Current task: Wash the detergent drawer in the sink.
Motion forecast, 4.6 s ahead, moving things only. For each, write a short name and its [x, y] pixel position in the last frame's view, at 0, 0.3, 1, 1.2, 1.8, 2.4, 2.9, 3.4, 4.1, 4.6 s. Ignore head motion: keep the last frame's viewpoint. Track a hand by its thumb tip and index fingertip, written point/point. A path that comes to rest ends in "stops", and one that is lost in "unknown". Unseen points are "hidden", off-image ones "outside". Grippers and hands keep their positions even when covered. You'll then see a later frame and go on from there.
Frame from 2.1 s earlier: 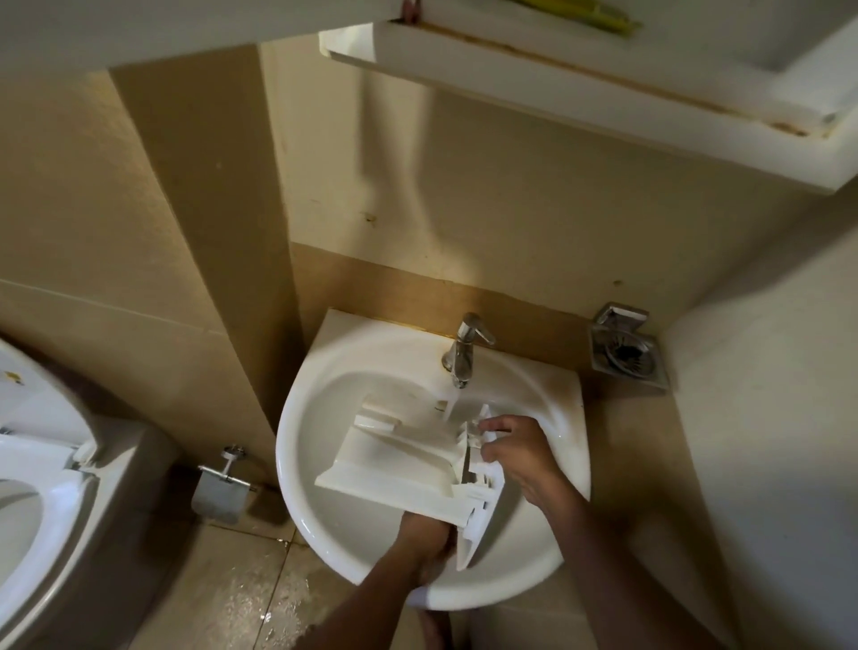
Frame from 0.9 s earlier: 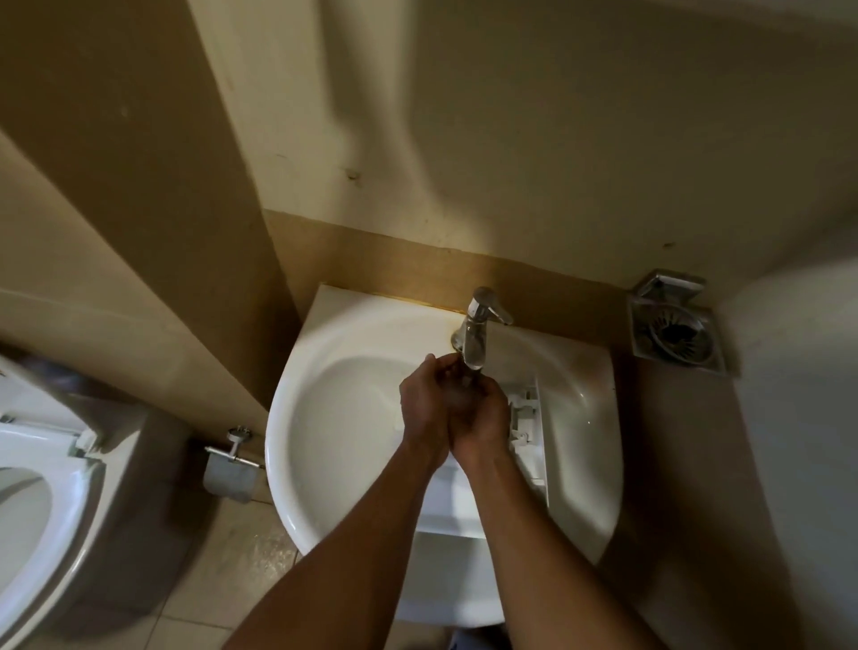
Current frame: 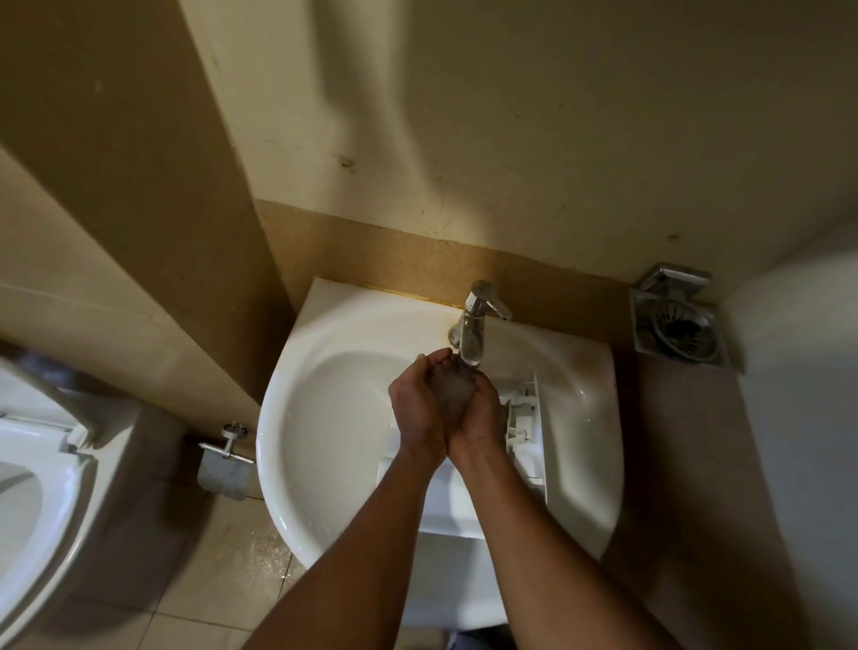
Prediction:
white detergent drawer with blue insert: [476, 469] [476, 469] [476, 469] [476, 469] [476, 469] [476, 469] [465, 485] [457, 496] [464, 533] [477, 490]
left hand: [428, 366]/[455, 355] [444, 392]/[474, 382] [420, 450]/[396, 420] [408, 395]/[439, 414] [445, 357]/[471, 352] [479, 375]/[510, 368] [459, 447]/[443, 416] [392, 444]/[381, 454] [369, 477]/[362, 511] [395, 467]/[416, 510]
right hand: [462, 368]/[444, 357] [473, 389]/[453, 382] [461, 460]/[459, 426] [450, 395]/[449, 388] [466, 364]/[451, 354] [509, 375]/[505, 370] [550, 488]/[537, 459] [552, 505]/[541, 509] [571, 484]/[553, 492] [564, 434]/[553, 436]

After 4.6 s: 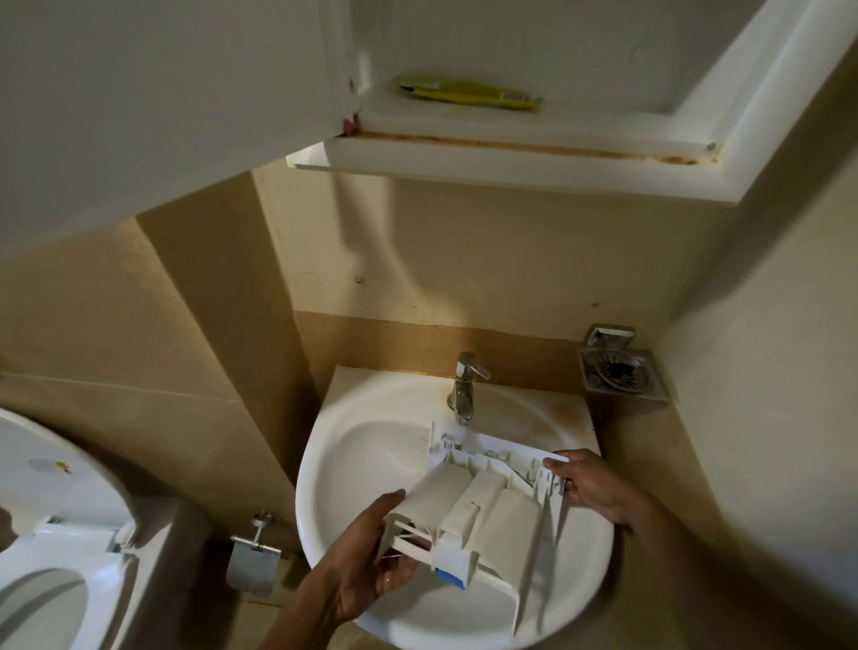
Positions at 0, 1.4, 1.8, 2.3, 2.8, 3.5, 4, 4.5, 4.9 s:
white detergent drawer with blue insert: [477, 516] [426, 492] [422, 497] [432, 494] [470, 494] [483, 504] [486, 499] [481, 484] [474, 473]
left hand: [409, 497]/[429, 534] [380, 482]/[419, 515] [400, 517]/[422, 543] [421, 494]/[445, 507] [474, 532]/[511, 569] [450, 474]/[460, 476] [432, 447]/[461, 484] [439, 475]/[454, 491] [431, 505]/[455, 503]
right hand: [549, 469]/[541, 473] [469, 488]/[453, 497] [474, 484]/[464, 492] [523, 433]/[483, 471] [465, 512]/[478, 467] [488, 545]/[483, 471] [481, 546]/[449, 468] [498, 545]/[450, 492] [509, 513]/[518, 433]

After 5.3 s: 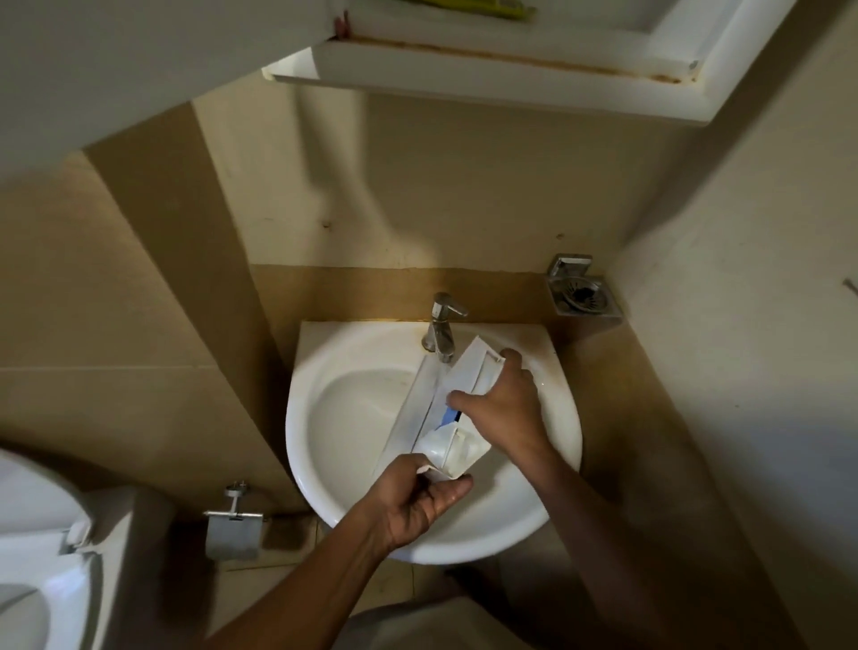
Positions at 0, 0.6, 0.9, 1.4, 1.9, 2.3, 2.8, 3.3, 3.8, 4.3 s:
white detergent drawer with blue insert: [446, 411] [448, 416] [455, 413] [449, 420] [441, 412] [414, 430] [435, 437] [484, 411] [443, 427] [426, 404]
left hand: [442, 477]/[460, 469] [397, 401]/[415, 427] [430, 405]/[438, 416] [430, 407]/[432, 413] [409, 399]/[417, 405] [388, 415]/[392, 417] [404, 425]/[414, 423] [465, 381]/[468, 399] [411, 424]/[421, 427] [388, 399]/[408, 405]
right hand: [447, 394]/[503, 352] [472, 431]/[424, 392] [465, 454]/[409, 442] [507, 410]/[515, 434] [485, 422]/[484, 441] [462, 433]/[470, 431] [486, 440]/[497, 448] [527, 437]/[525, 471] [489, 442]/[494, 456] [468, 381]/[496, 419]

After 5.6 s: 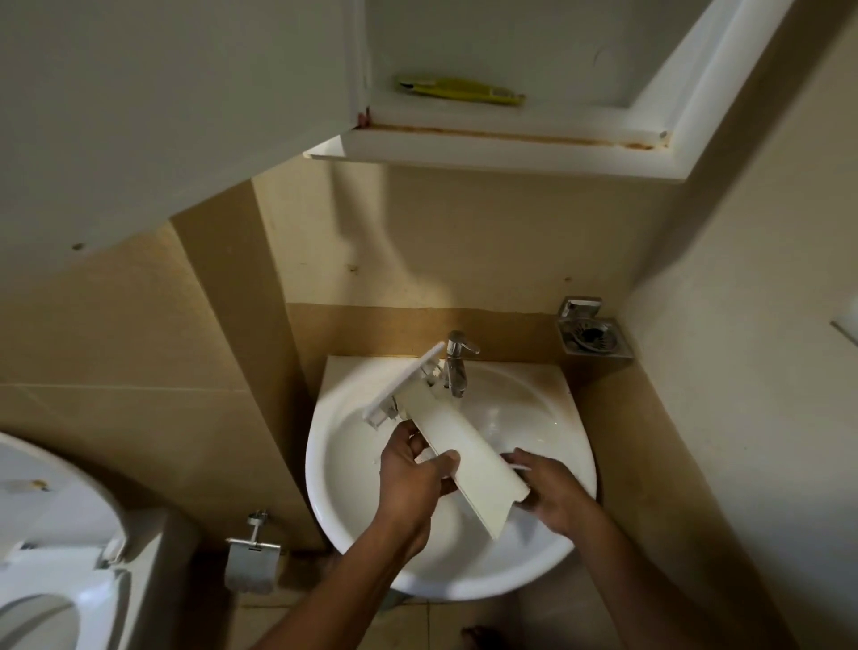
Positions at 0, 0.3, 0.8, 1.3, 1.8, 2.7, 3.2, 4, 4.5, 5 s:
white detergent drawer with blue insert: [449, 436] [454, 421] [458, 434] [462, 464] [447, 468] [421, 462] [430, 447] [444, 438] [420, 437] [412, 443]
left hand: [452, 459]/[436, 422] [465, 477]/[465, 437] [428, 441]/[438, 427] [365, 403]/[386, 426] [429, 448]/[424, 450] [401, 474]/[399, 475] [400, 445]/[403, 451] [396, 430]/[430, 442] [365, 440]/[400, 452] [359, 445]/[395, 461]
right hand: [514, 455]/[501, 463] [498, 358]/[476, 375] [512, 416]/[503, 412] [487, 410]/[479, 407] [398, 360]/[397, 357] [445, 403]/[448, 399] [455, 387]/[459, 386] [401, 418]/[383, 392] [481, 368]/[470, 375] [440, 391]/[447, 396]

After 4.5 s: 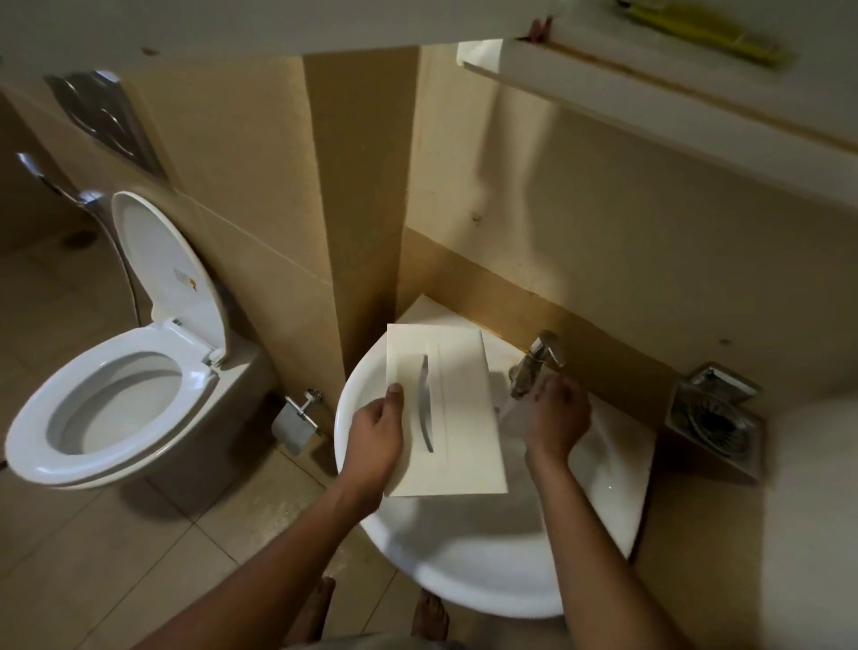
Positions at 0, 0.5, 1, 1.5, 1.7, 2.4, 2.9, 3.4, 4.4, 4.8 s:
white detergent drawer with blue insert: [442, 411] [436, 413] [442, 419] [468, 421] [466, 417] [449, 404] [442, 402] [457, 398] [439, 565] [475, 577]
left hand: [391, 383]/[416, 413] [386, 385]/[412, 419] [391, 388]/[414, 426] [417, 386]/[449, 418] [413, 383]/[445, 408] [408, 366]/[423, 401] [410, 382]/[414, 396] [433, 391]/[435, 390] [405, 540]/[432, 512] [424, 526]/[428, 547]
right hand: [552, 384]/[537, 384] [495, 382]/[502, 390] [525, 413]/[526, 410] [437, 425]/[423, 389] [433, 390]/[425, 362] [556, 346]/[564, 350] [559, 362]/[556, 374] [509, 358]/[504, 381] [402, 634]/[470, 615] [572, 615]/[536, 611]

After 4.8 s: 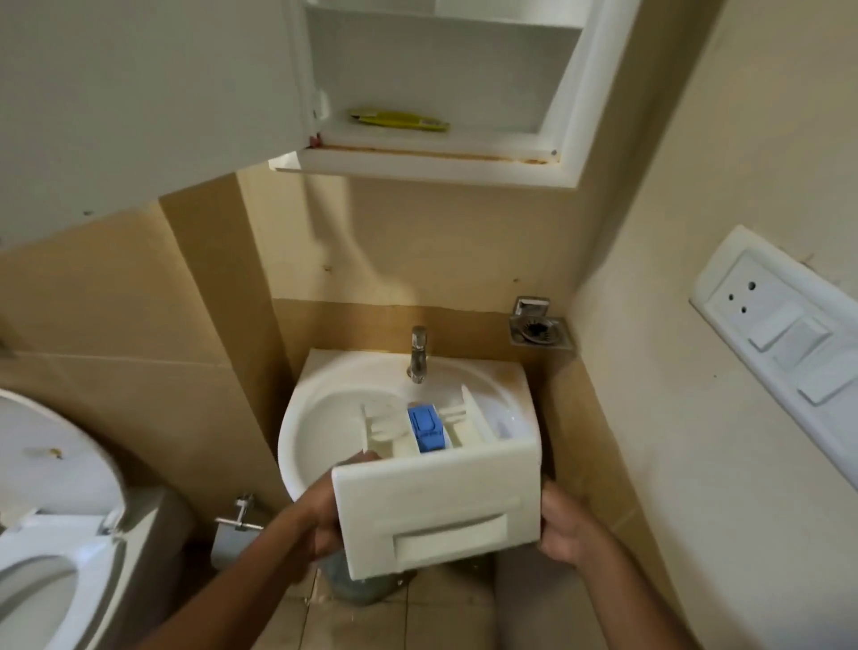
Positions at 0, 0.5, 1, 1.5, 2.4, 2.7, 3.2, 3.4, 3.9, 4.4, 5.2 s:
white detergent drawer with blue insert: [436, 482] [446, 350] [430, 371] [412, 503] [452, 300] [397, 560] [396, 513] [405, 547] [431, 532] [390, 491] [408, 436]
left hand: [385, 463]/[396, 484] [364, 361]/[384, 367] [341, 360]/[360, 358] [352, 474]/[355, 495] [342, 320]/[352, 263] [339, 532]/[337, 541] [337, 451]/[339, 452] [344, 554]/[347, 542] [387, 490]/[374, 430] [320, 494]/[342, 478] [330, 457]/[349, 445]
right hand: [502, 467]/[485, 486] [546, 348]/[523, 360] [499, 376]/[476, 389] [476, 471]/[471, 503] [532, 345]/[538, 270] [460, 529]/[451, 548] [474, 487]/[465, 490] [464, 534]/[457, 508] [410, 430]/[384, 434] [460, 509]/[505, 479] [470, 448]/[466, 445]

